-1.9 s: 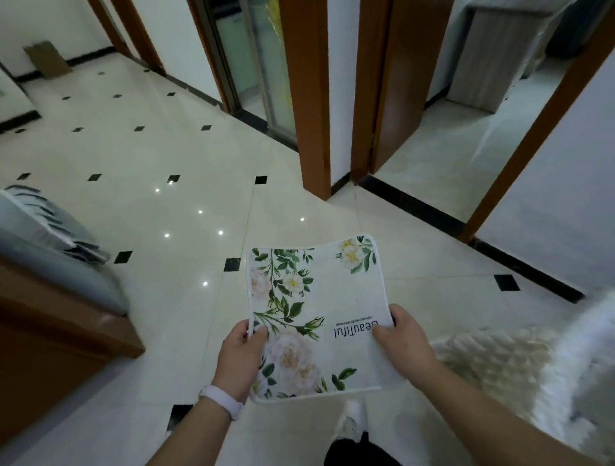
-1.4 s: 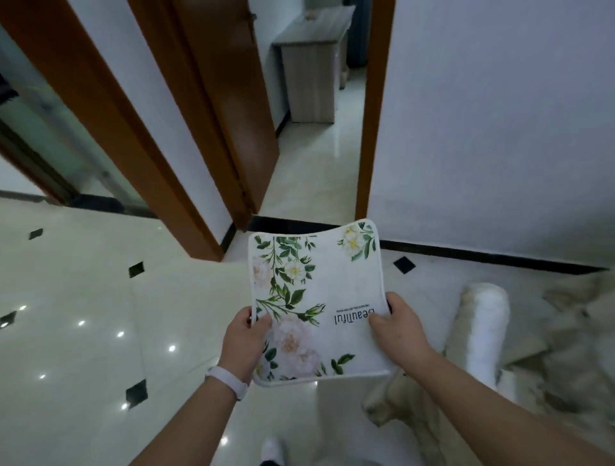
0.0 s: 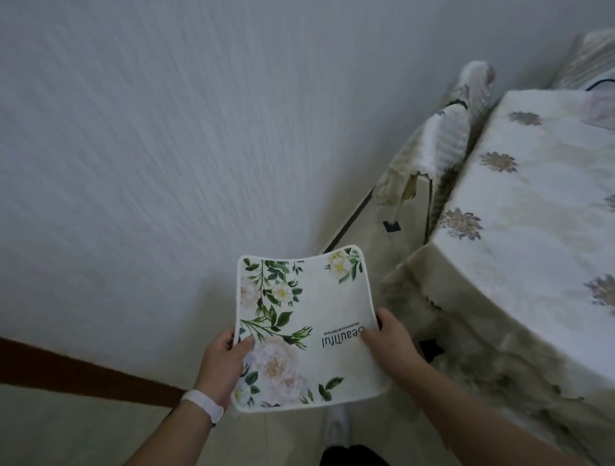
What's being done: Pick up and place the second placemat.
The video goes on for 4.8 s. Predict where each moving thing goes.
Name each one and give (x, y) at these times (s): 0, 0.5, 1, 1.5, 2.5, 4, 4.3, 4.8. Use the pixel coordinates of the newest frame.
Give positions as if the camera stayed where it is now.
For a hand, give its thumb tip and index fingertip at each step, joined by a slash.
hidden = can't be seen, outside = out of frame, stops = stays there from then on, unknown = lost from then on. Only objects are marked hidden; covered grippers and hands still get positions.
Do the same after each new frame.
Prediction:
white floral "Beautiful" placemat: (307, 331) (358, 243) (406, 180) (441, 153) (515, 165) (518, 166) (515, 176) (512, 182)
left hand: (253, 340)/(257, 334) (312, 220)/(315, 216) (354, 134)/(357, 135) (408, 97)/(409, 99) (516, 97)/(514, 97) (530, 118)/(546, 122) (553, 125)/(572, 129) (568, 125)/(588, 126)
right hand: (366, 332)/(361, 320) (404, 236)/(405, 230) (429, 167)/(429, 163) (469, 136)/(470, 134) (525, 140)/(528, 141) (523, 122)/(540, 135) (544, 124)/(565, 131) (566, 132)/(589, 139)

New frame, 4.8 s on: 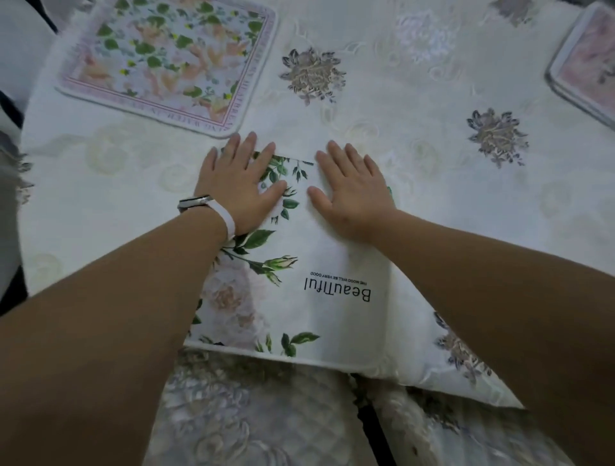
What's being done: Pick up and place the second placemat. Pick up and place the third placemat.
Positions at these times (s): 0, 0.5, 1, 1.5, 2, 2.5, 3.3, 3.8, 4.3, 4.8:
white floral "Beautiful" placemat: (296, 250) (294, 249) (289, 249) (293, 250) (289, 254) (314, 242) stops
left hand: (283, 179)/(270, 139) (243, 237)/(221, 191) (293, 296)/(293, 240) (281, 249)/(262, 199) (321, 352)/(289, 281) (458, 419)/(428, 379) outside outside outside outside
right hand: (313, 187)/(323, 149) (333, 246)/(345, 203) (294, 284)/(303, 239) (311, 254)/(325, 210) (325, 367)/(329, 308) (530, 400)/(503, 368) outside outside outside outside

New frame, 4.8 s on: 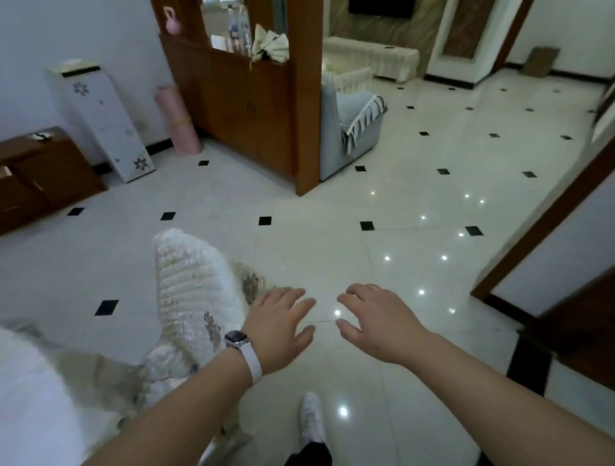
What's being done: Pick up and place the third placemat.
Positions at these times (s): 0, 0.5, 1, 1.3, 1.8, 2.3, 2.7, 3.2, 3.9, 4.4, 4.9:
left hand: (309, 330)/(307, 308) (299, 226)/(298, 220) (249, 210)/(245, 208) (252, 179)/(243, 181) (212, 166)/(205, 168) (129, 162)/(123, 164) (73, 171)/(65, 177) (3, 180)/outside outside outside outside
right hand: (338, 318)/(339, 298) (322, 210)/(327, 212) (268, 184)/(271, 188) (273, 155)/(273, 160) (229, 145)/(229, 152) (140, 138)/(140, 147) (85, 150)/(85, 160) (2, 153)/(1, 165) outside outside outside

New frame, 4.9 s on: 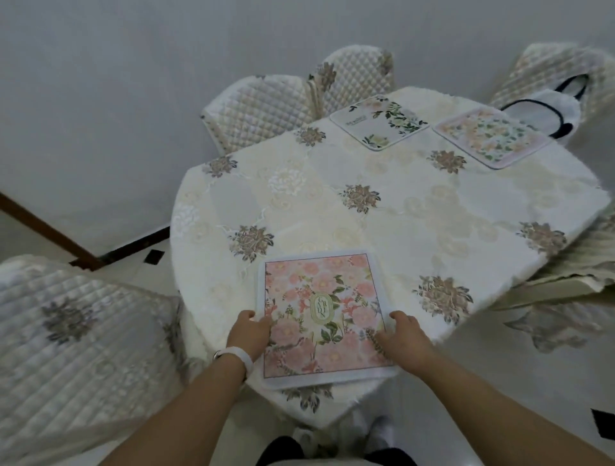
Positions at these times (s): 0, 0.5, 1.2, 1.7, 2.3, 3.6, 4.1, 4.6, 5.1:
pink floral placemat: (322, 310) (329, 310) (409, 290) (557, 290) outside (517, 201) (513, 208) (503, 212) (490, 217)
left hand: (268, 316)/(254, 311) (282, 332)/(282, 332) (355, 298)/(359, 296) (478, 291)/(482, 287) (596, 255)/(598, 250) (495, 231)/(495, 226) (497, 233)/(490, 229) (512, 228)/(486, 219) (459, 190)/(441, 180)
right hand: (377, 333)/(390, 316) (388, 326)/(384, 323) (478, 330)/(470, 319) outside outside (565, 194)/(561, 194) (557, 204)/(551, 204) (519, 225)/(496, 213) (464, 191)/(449, 179)

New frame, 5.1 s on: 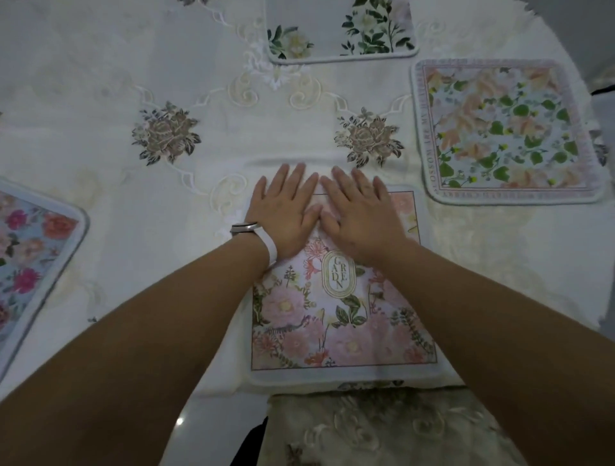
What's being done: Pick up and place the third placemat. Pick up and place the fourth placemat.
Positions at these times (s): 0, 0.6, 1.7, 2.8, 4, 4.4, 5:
pink floral placemat: (337, 274) (339, 276) (333, 247) stops
blue floral placemat: (31, 258) (31, 258) (31, 258) (31, 258) (31, 258) (16, 268) (45, 274)
left hand: (317, 203)/(312, 170) (290, 290)/(260, 245) (248, 365)/(226, 302) outside outside outside outside
right hand: (324, 210)/(328, 175) (372, 272)/(393, 230) (427, 338)/(424, 287) (79, 446)/(91, 388) outside outside/(3, 286) outside/(21, 280)

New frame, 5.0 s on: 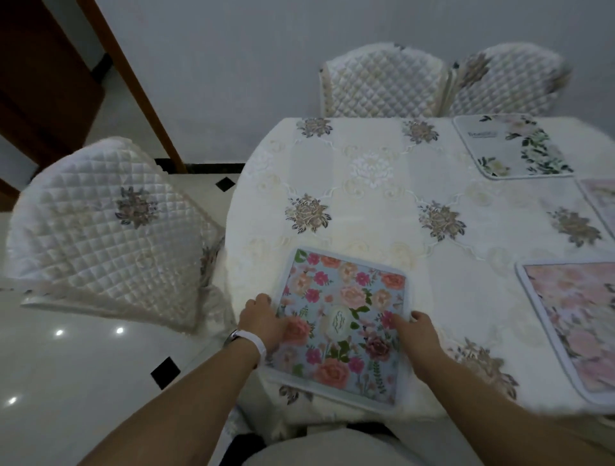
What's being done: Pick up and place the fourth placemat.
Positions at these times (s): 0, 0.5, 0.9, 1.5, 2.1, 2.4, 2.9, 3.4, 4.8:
blue floral placemat: (338, 322) (259, 315) (219, 295) (259, 243) (292, 230) (290, 228) (291, 231) (288, 236) (292, 227)
left hand: (290, 315)/(272, 310) (192, 309)/(197, 300) (143, 285)/(143, 284) (206, 213)/(208, 214) (265, 176)/(271, 180) (274, 173)/(278, 178) (274, 193)/(281, 182) (322, 201)/(341, 193) (253, 227)/(266, 212)
right hand: (388, 312)/(401, 319) (301, 322)/(300, 321) (258, 298)/(259, 298) (294, 254)/(293, 251) (303, 263)/(305, 257) (291, 262)/(296, 259) (296, 237)/(324, 234) (307, 209)/(333, 200) (253, 249)/(280, 240)

